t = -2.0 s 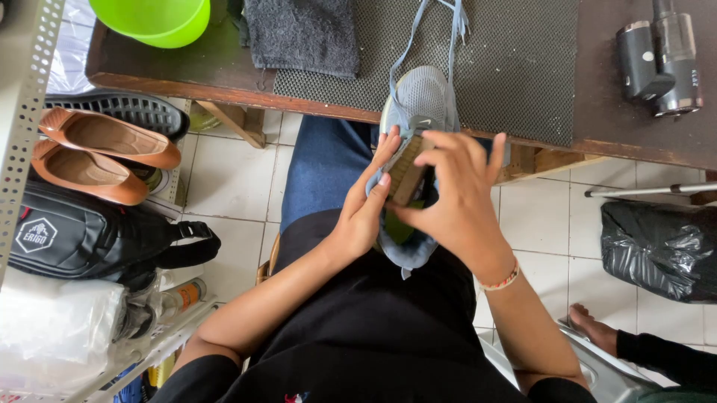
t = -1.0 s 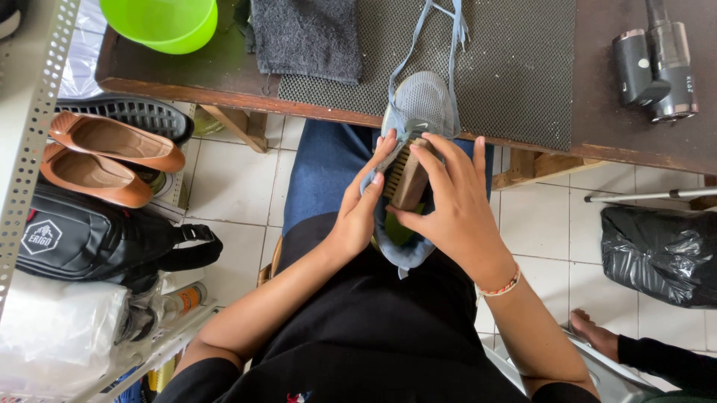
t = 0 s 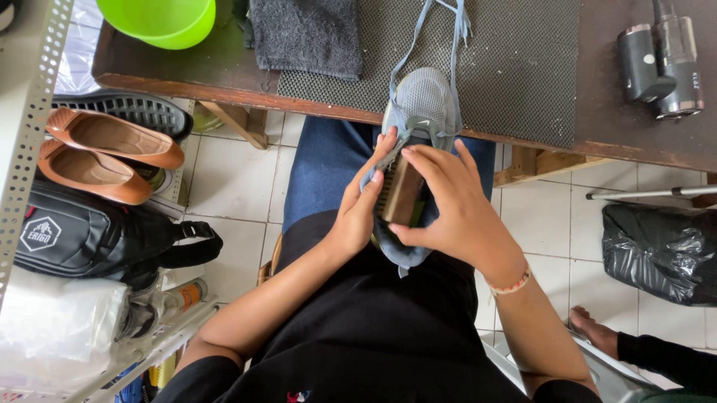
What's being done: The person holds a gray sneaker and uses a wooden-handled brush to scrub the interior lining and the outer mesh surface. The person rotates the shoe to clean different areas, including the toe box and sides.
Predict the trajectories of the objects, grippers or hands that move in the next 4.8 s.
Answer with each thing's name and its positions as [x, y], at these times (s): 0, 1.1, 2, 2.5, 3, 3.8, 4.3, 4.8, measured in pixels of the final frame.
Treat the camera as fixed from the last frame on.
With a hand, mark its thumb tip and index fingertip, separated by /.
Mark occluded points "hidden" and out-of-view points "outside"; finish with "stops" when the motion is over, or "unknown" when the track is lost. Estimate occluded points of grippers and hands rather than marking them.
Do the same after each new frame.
wooden shoe brush: [401, 188] [411, 165] [401, 190] [402, 187] [405, 186] [410, 188] [449, 167] [405, 197]
right hand: [392, 225]/[406, 153] [402, 198]/[421, 139] [392, 229]/[407, 155] [395, 223]/[416, 156] [393, 223]/[415, 156] [400, 230]/[422, 160] [432, 207]/[473, 144] [394, 223]/[400, 183]

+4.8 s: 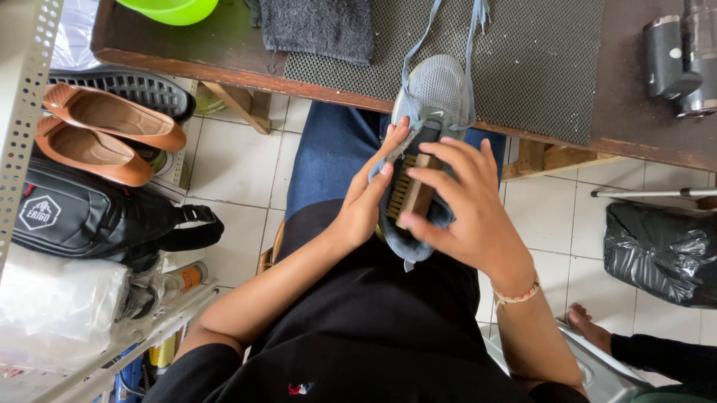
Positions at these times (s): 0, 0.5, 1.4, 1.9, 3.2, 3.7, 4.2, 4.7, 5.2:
wooden shoe brush: [413, 190] [417, 204] [417, 204] [417, 204] [417, 204] [417, 204] [420, 205] [438, 187] [420, 161]
left hand: [391, 167]/[404, 130] [399, 169]/[411, 130] [400, 166]/[407, 146] [397, 165]/[408, 147] [426, 181]/[424, 159] [372, 168]/[377, 156] [406, 185]/[401, 153] [387, 163]/[394, 151] [386, 163]/[395, 147]
right hand: [402, 217]/[410, 176] [420, 159]/[420, 154] [424, 154]/[422, 159] [418, 162]/[417, 172] [582, 162]/[577, 167] [574, 152]/[570, 128] [415, 236]/[435, 167] [434, 194]/[454, 146] [401, 196]/[462, 124]

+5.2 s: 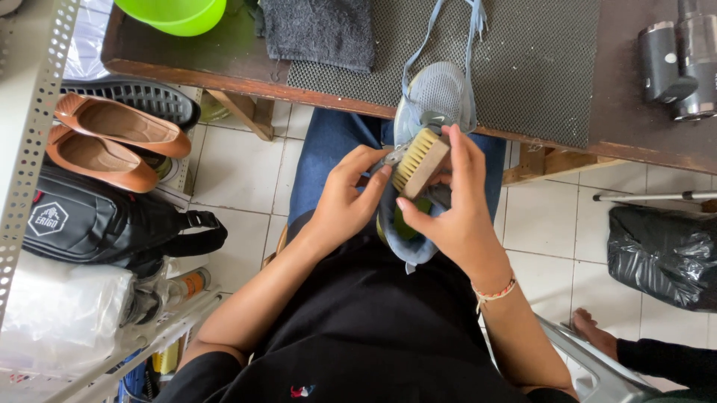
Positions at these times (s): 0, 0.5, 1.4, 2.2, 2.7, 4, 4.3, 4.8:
wooden shoe brush: [420, 163] [435, 158] [441, 143] [416, 193] [425, 193] [430, 170] [419, 182] [437, 153]
left hand: [387, 166]/[395, 151] [392, 171]/[399, 151] [390, 189]/[396, 156] [401, 222]/[394, 154] [397, 216]/[408, 149] [389, 214]/[406, 149] stops
right hand: [402, 198]/[461, 127] [417, 194]/[473, 119] [420, 173]/[478, 110] [399, 244]/[441, 151] [404, 240]/[445, 147] [412, 215]/[455, 122] [403, 236]/[440, 137] [419, 192]/[470, 114]

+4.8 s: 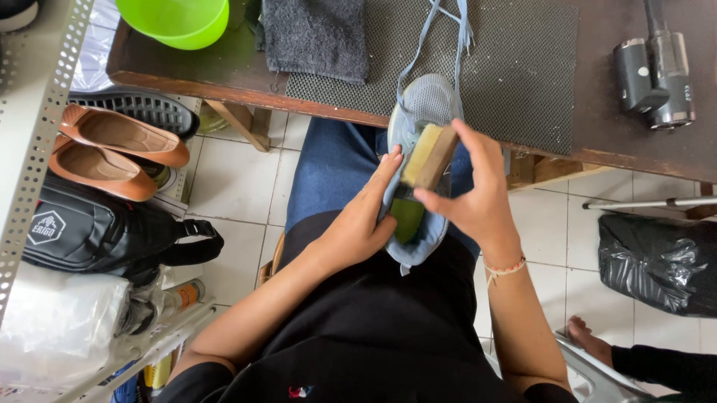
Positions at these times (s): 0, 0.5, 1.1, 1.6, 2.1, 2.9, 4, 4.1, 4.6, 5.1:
wooden shoe brush: [430, 158] [439, 148] [405, 195] [414, 176] [421, 164] [415, 168] [394, 207] [399, 194] [403, 174] [397, 189]
left hand: [385, 216]/[401, 153] [386, 214]/[401, 152] [391, 216]/[396, 151] [386, 215]/[394, 151] [387, 217]/[397, 154] [382, 201]/[382, 149] [376, 187]/[381, 148] stops
right hand: [414, 194]/[459, 121] [426, 179]/[470, 118] [388, 241]/[417, 151] [397, 210]/[435, 133] [398, 196]/[439, 126] [400, 202]/[433, 130] [389, 251]/[394, 168] [390, 237]/[404, 155] [389, 213]/[419, 139] [386, 237]/[410, 152]

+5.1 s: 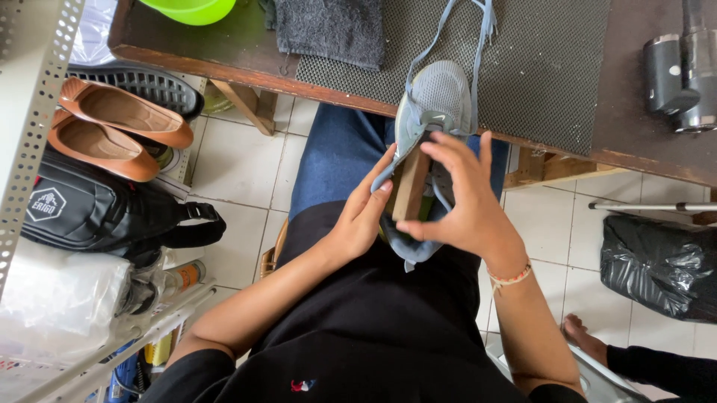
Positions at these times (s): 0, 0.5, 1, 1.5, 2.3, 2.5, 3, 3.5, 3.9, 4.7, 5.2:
wooden shoe brush: [410, 185] [411, 186] [468, 180] [445, 138] [432, 180] [438, 133] [434, 98] [475, 74] [460, 90] [434, 89] [437, 69]
left hand: [386, 182]/[395, 144] [385, 183]/[395, 147] [407, 201]/[408, 165] [410, 202]/[418, 195] [410, 206]/[412, 203] [414, 206]/[417, 203] [414, 203]/[420, 197] stops
right hand: [395, 235]/[425, 147] [401, 238]/[428, 150] [461, 229]/[486, 143] [423, 169]/[453, 100] [418, 223]/[420, 147] [423, 174]/[436, 101] [418, 132]/[438, 62] [451, 103]/[489, 34] [447, 121]/[465, 53] [421, 123]/[427, 57] [425, 103]/[432, 41]

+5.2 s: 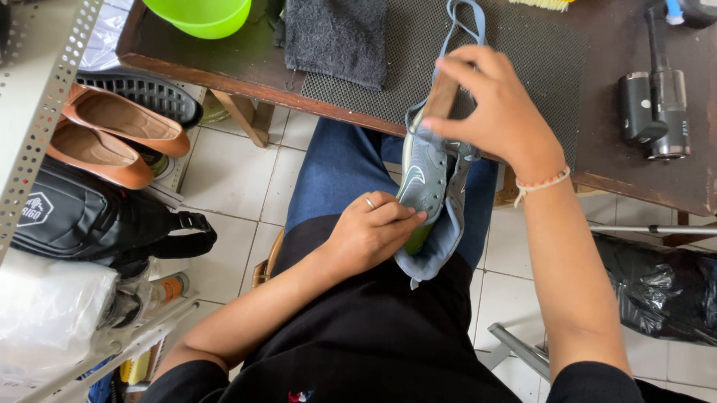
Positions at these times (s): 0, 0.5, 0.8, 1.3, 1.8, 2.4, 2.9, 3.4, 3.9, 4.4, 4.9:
wooden shoe brush: [441, 94] [430, 105] [434, 108] [447, 110] [443, 141] [461, 173] [446, 177] [444, 194] [440, 162] [425, 150] [419, 161]
right hand: [430, 125]/[438, 69] [418, 133]/[428, 77] [421, 141]/[429, 85] [433, 140]/[447, 75] [430, 177]/[437, 115] [441, 200]/[469, 138] [432, 206]/[442, 141] [431, 228]/[431, 156] [425, 199]/[434, 132] [413, 181]/[417, 119] [406, 199]/[407, 139]

